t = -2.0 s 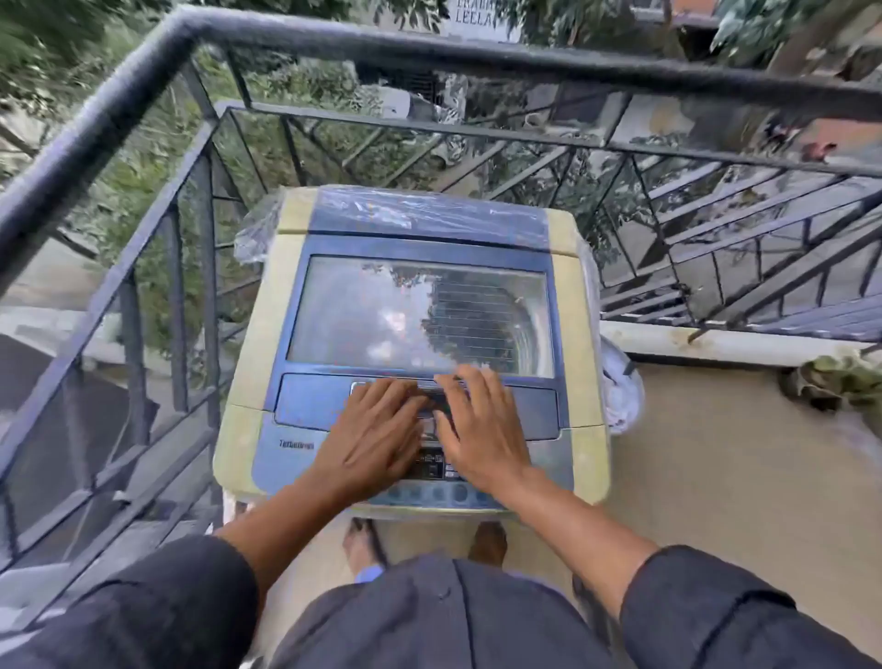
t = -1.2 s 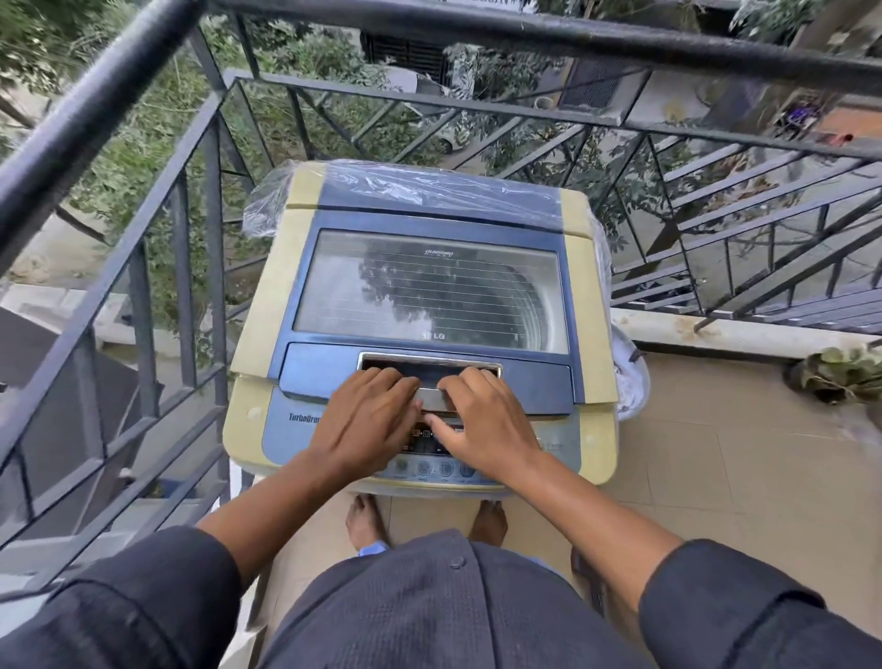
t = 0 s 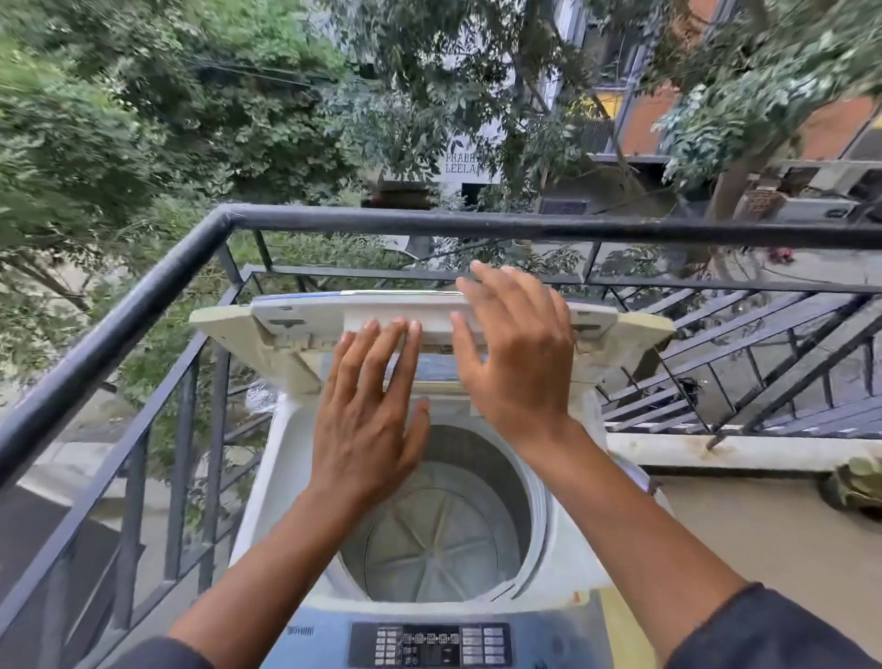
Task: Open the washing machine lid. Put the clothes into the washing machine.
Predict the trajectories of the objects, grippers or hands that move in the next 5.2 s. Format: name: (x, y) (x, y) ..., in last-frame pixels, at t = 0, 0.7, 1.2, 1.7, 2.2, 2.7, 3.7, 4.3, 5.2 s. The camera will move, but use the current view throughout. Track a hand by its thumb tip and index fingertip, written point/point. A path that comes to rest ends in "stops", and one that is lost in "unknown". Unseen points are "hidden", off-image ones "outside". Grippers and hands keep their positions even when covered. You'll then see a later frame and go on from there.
washing machine lid: (430, 342) (436, 309) (437, 308) (434, 313) (425, 307) stops
khaki brown garment: hidden hidden hidden hidden hidden hidden (691, 483) (594, 490) (621, 489)
left hand: (418, 395)/(403, 323) (430, 311)/(413, 238) (432, 310)/(413, 237) (441, 318)/(411, 243) (445, 338)/(414, 261) (472, 411)/(463, 340) (690, 443)/(678, 415) (627, 492)/(616, 485) (656, 505)/(618, 466)
right hand: (462, 310)/(468, 278) (463, 302)/(480, 239) (458, 298)/(479, 236) (467, 307)/(492, 240) (472, 314)/(496, 249) (510, 385)/(534, 333) (724, 469)/(724, 451) (601, 514)/(596, 513) (651, 505)/(640, 490)

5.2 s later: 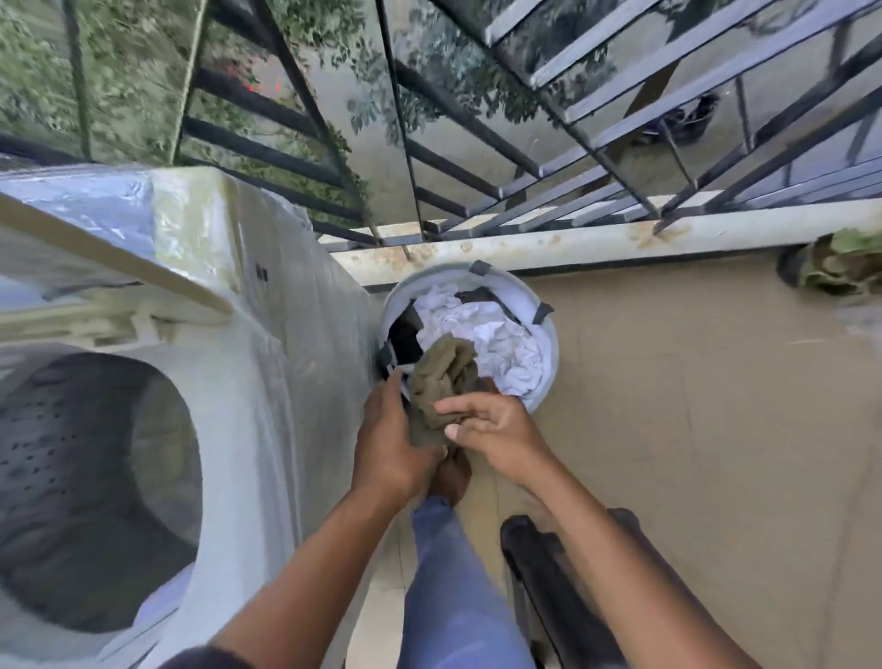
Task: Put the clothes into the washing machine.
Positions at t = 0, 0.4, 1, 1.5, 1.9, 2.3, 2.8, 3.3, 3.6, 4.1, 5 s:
khaki brown garment: (442, 379) (457, 374) (367, 300) (225, 427) (1, 429) (162, 484) (207, 496) stops
white garment: (482, 335) (482, 335) (482, 335) (482, 335) (482, 335) (482, 335) (482, 335) (482, 335) (482, 335) (466, 346) (432, 343)
left hand: (451, 438)/(416, 369) (445, 414)/(455, 398) (294, 419)/(278, 300) outside outside outside outside (404, 387)/(419, 360) (454, 380)/(449, 358) (450, 379)/(437, 357) (398, 331)/(400, 356)
right hand: (451, 431)/(438, 408) (506, 403)/(498, 383) (485, 367)/(480, 343) unknown

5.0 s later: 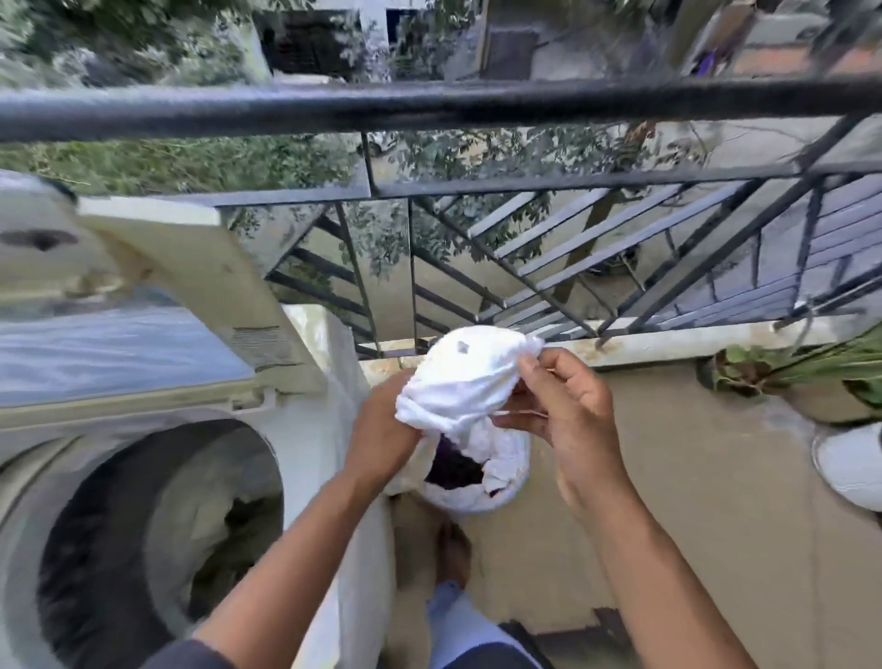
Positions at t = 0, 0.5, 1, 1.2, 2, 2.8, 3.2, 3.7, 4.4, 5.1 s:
white garment: (464, 383) (401, 372) (150, 500) (112, 506) (167, 533) (219, 534) stops
black garment: (452, 466) (452, 466) (452, 466) (452, 466) (452, 466) (452, 466) (452, 466) (424, 450) (461, 417) (435, 436)
left hand: (434, 393)/(434, 408) (297, 417)/(325, 376) outside outside outside (376, 430)/(386, 412) (450, 433)/(449, 419) (449, 455)/(446, 442) (443, 490)/(420, 439) (393, 462)/(404, 461)
right hand: (519, 361)/(509, 369) (442, 461)/(442, 453) (246, 525)/(205, 488) (144, 513)/(124, 477) (160, 502)/(139, 488) (477, 439)/(465, 427) (489, 448)/(484, 438) (458, 473)/(468, 474) (458, 456)/(473, 460) (482, 421)/(465, 444)

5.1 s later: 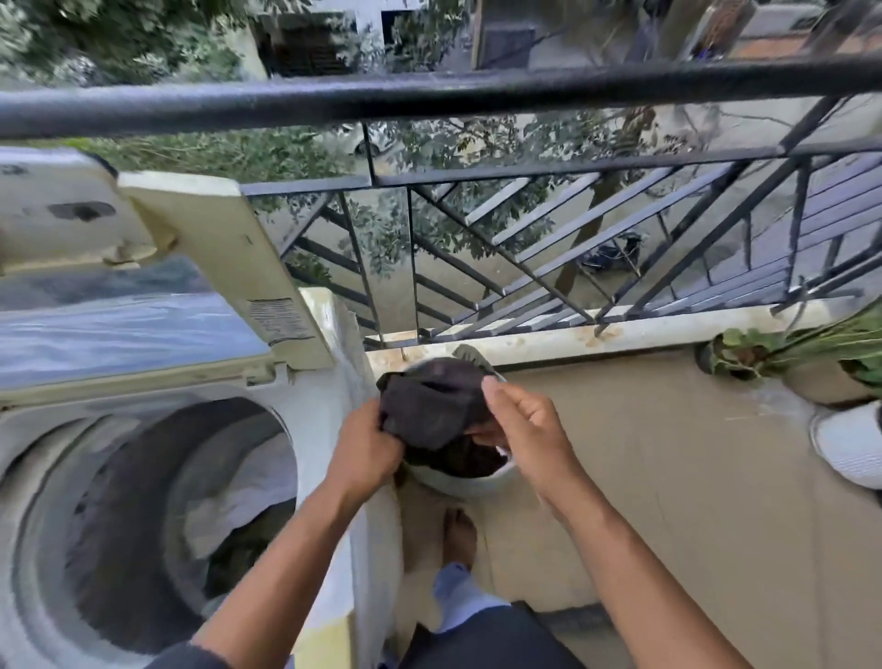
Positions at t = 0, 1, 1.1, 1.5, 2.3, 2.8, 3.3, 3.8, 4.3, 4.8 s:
black garment: (438, 410) (418, 365) (391, 357) (277, 303) (130, 455) (220, 523) stops
left hand: (398, 428)/(410, 428) (387, 479)/(370, 410) (392, 462)/(365, 394) (127, 369)/(99, 331) outside outside/(14, 546) (266, 447)/(286, 427) (460, 400)/(469, 389) (460, 431)/(458, 418) (462, 424)/(448, 407)
right hand: (481, 385)/(466, 408) (404, 313)/(356, 286) (369, 316)/(325, 271) (378, 485)/(368, 353) (89, 454)/outside (194, 508)/(153, 512) (407, 436)/(392, 426) (499, 419)/(495, 410) (477, 411)/(485, 411) (474, 427)/(486, 430)

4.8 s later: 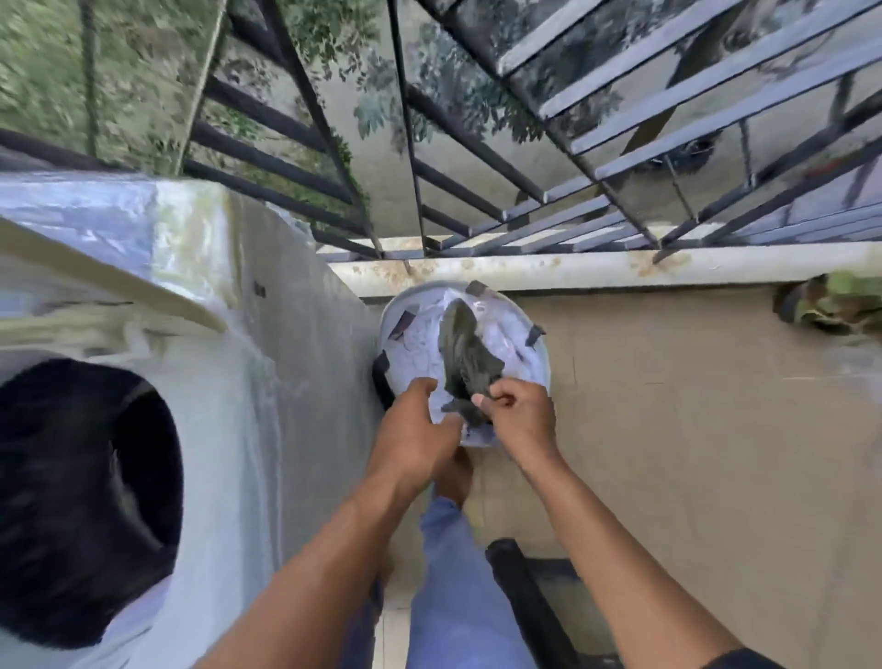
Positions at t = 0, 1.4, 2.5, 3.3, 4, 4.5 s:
dark olive garment: (466, 359) hidden (31, 524) (153, 474) stops
white garment: (507, 345) (507, 345) (507, 345) (507, 345) (492, 350) (478, 336)
right hand: (474, 401)/(489, 412) outside/(202, 652) outside/(6, 594) (452, 475)/(445, 474) (502, 348)/(520, 348) (496, 353)/(507, 362)

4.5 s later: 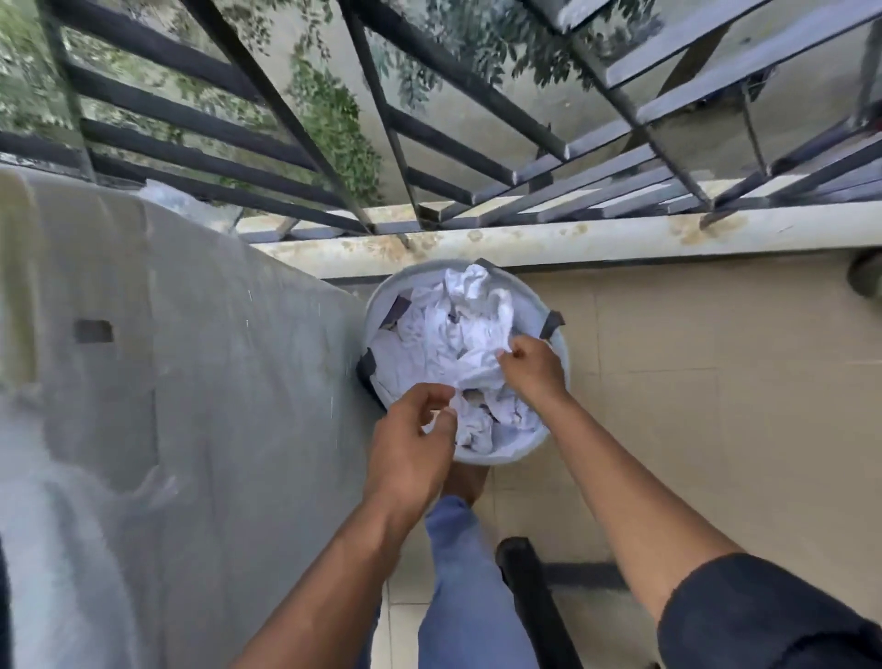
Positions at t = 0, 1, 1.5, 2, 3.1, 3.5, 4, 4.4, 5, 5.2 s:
white garment: (481, 331) outside (184, 639) outside (98, 531) (98, 531) (98, 531) hidden hidden hidden
white garment: (416, 342) (416, 342) (416, 342) (416, 342) (416, 342) (416, 342) (416, 342) (416, 342) (421, 356) (425, 365)
right hand: (501, 356)/(515, 369) outside/(500, 605) unknown

